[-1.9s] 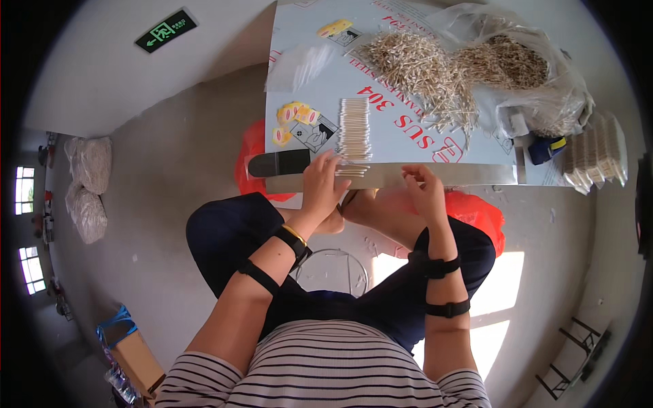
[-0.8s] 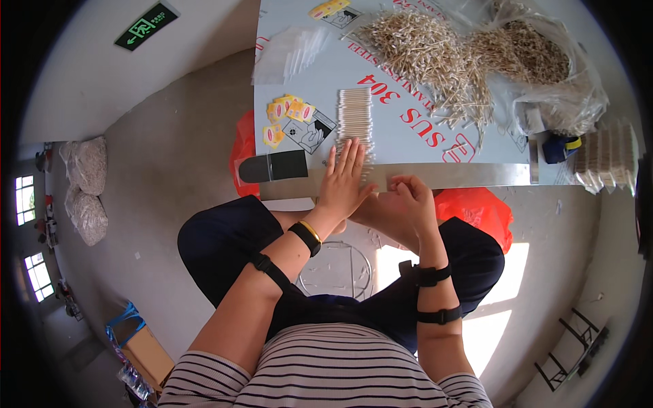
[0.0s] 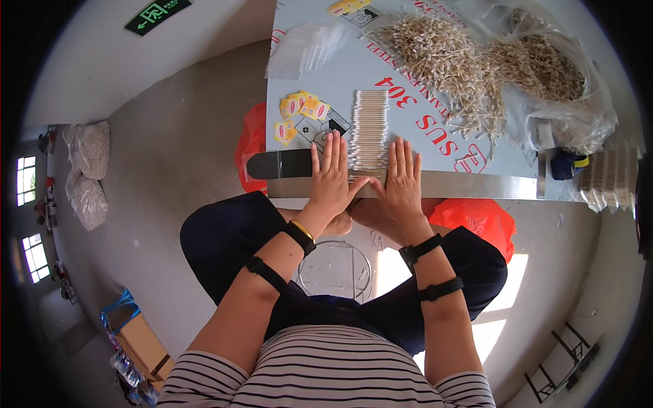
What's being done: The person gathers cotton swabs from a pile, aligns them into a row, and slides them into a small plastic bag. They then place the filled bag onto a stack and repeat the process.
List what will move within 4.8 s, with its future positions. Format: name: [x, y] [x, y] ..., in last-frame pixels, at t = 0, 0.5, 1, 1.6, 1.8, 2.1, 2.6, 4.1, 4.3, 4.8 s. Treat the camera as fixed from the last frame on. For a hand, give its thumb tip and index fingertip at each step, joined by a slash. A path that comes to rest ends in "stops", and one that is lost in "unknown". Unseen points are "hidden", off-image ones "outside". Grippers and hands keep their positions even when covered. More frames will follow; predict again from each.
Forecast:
small bunch of cotton swabs: hidden hidden hidden hidden hidden hidden hidden [410, 49] [399, 50] [382, 63]
left hand: [368, 178]/[340, 139] [371, 179]/[342, 140] [359, 198]/[336, 159] [355, 186]/[337, 148] [360, 165]/[339, 132] [373, 157]/[345, 124] [370, 143]/[342, 113] [394, 118]/[377, 87] [379, 104]/[364, 77] [334, 84]/[332, 71]
right hand: [367, 177]/[394, 143] [369, 177]/[393, 144] [369, 189]/[395, 151] [370, 185]/[396, 148] [379, 164]/[405, 133] [373, 153]/[394, 123] [378, 140]/[400, 113] [418, 56]/[414, 54] [402, 51]/[400, 50] [403, 74]/[401, 65]

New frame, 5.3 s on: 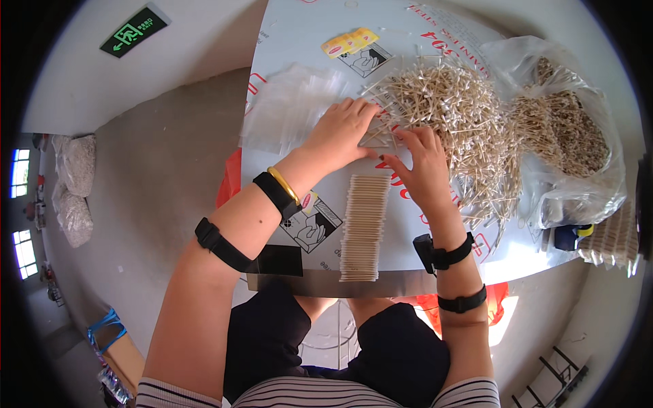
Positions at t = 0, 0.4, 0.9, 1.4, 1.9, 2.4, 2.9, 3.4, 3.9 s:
small bunch of cotton swabs: [384, 135] [382, 137] [372, 143] [376, 147] [376, 147] [368, 148] [375, 153] [371, 154] [367, 155]
left hand: [370, 151]/[376, 114] [357, 137]/[355, 125] [340, 133]/[338, 130] [354, 152]/[358, 143] [347, 154]/[343, 147] [346, 151]/[347, 140] [354, 143]/[355, 134] [352, 156]/[359, 144] [342, 182]/[351, 141]
right hand: [393, 157]/[401, 135] [405, 158]/[407, 147] [397, 154]/[399, 151] [399, 155]/[393, 145] [407, 157]/[410, 152] [388, 163]/[392, 159] [409, 159]/[412, 156] [390, 148]/[392, 144] [388, 156]/[391, 150]

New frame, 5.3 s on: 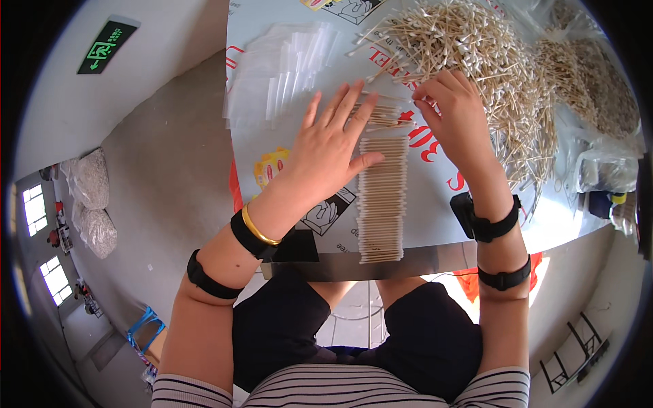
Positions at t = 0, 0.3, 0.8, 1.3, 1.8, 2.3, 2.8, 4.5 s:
left hand: [379, 156]/[375, 97] [331, 126]/[335, 85] [345, 115]/[362, 89] [375, 134]/[375, 126] [370, 133]/[370, 127] [370, 111]/[381, 98] [364, 120]/[373, 111] [360, 132]/[357, 117]
right hand: [421, 105]/[421, 98] [423, 128]/[421, 119] [419, 129]/[421, 121] [413, 129]/[415, 122] [414, 126]/[415, 123] [432, 127]/[424, 122] [436, 130]/[428, 123] [418, 133]/[420, 130]

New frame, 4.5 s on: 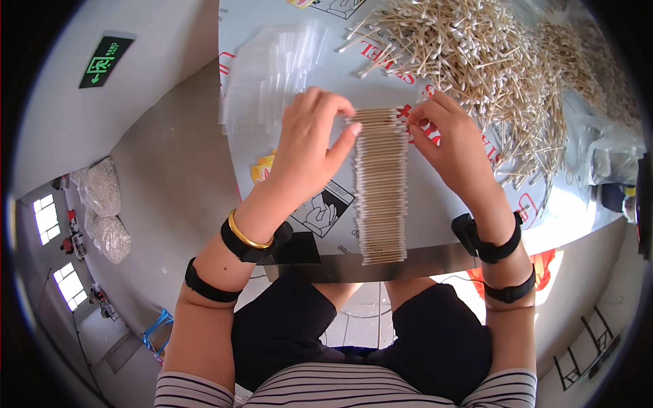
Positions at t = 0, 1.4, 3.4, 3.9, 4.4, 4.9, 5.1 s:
single cotton swab: hidden [405, 162] [445, 151] hidden hidden hidden hidden
few loose cotton swabs: hidden hidden hidden [374, 65] [365, 66] [368, 90] [368, 91]
left hand: [355, 130]/[349, 114] [408, 160]/[406, 169] [333, 184]/[325, 149] [350, 151]/[338, 113] [363, 132]/[341, 91] [352, 134]/[331, 96] [352, 130]/[345, 89]
right hand: [416, 128]/[418, 125] [427, 126]/[411, 135] [471, 161]/[473, 160] [393, 88]/[393, 88] [376, 55]/[375, 56] [378, 83]/[374, 78] [405, 81]/[395, 78]

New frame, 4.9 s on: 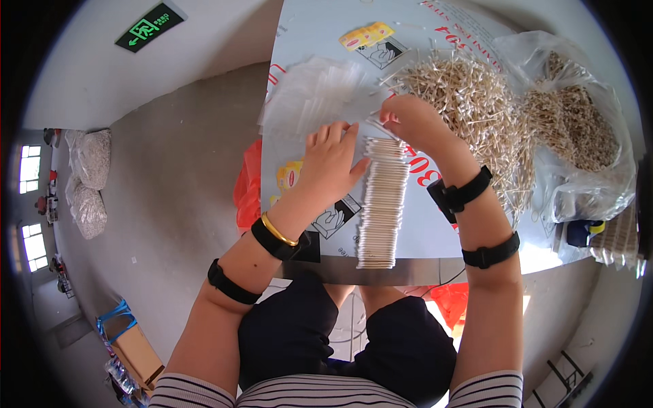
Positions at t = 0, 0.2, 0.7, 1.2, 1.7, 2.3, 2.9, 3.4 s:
left hand: [364, 159]/[354, 126] [365, 155]/[367, 123] [360, 127]/[372, 122] [367, 126]/[367, 123] [349, 116]/[349, 114] [351, 135]/[361, 122] [377, 178]/[350, 130] [381, 178]/[351, 129]
right hand: [391, 124]/[388, 120] [412, 126]/[405, 122] [415, 125]/[412, 124] [409, 120]/[410, 118] [400, 124]/[395, 122] [419, 141]/[406, 128] [418, 149]/[415, 119] [451, 144]/[439, 123]

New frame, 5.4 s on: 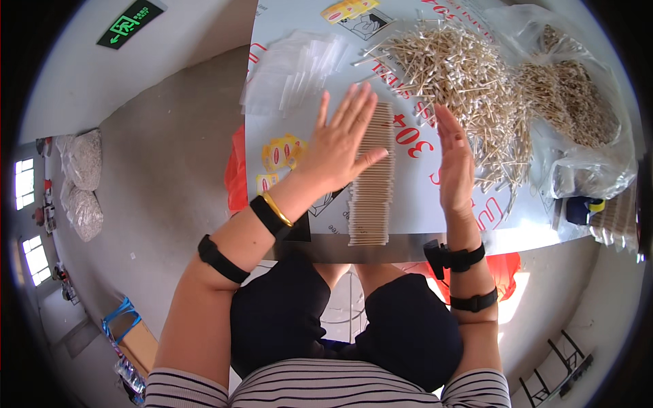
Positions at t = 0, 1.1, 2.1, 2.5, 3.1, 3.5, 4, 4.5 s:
left hand: [384, 150]/[371, 96] [235, 374]/[238, 354] [357, 269]/[352, 244] [354, 265]/[354, 242] [354, 264]/[364, 242] stops
right hand: [462, 137]/[442, 111] [511, 335]/[486, 319] [382, 253]/[379, 242] [378, 242]/[372, 235] [381, 236]/[373, 228] [380, 231]/[373, 224] [380, 228]/[373, 220] [382, 223]/[373, 216]

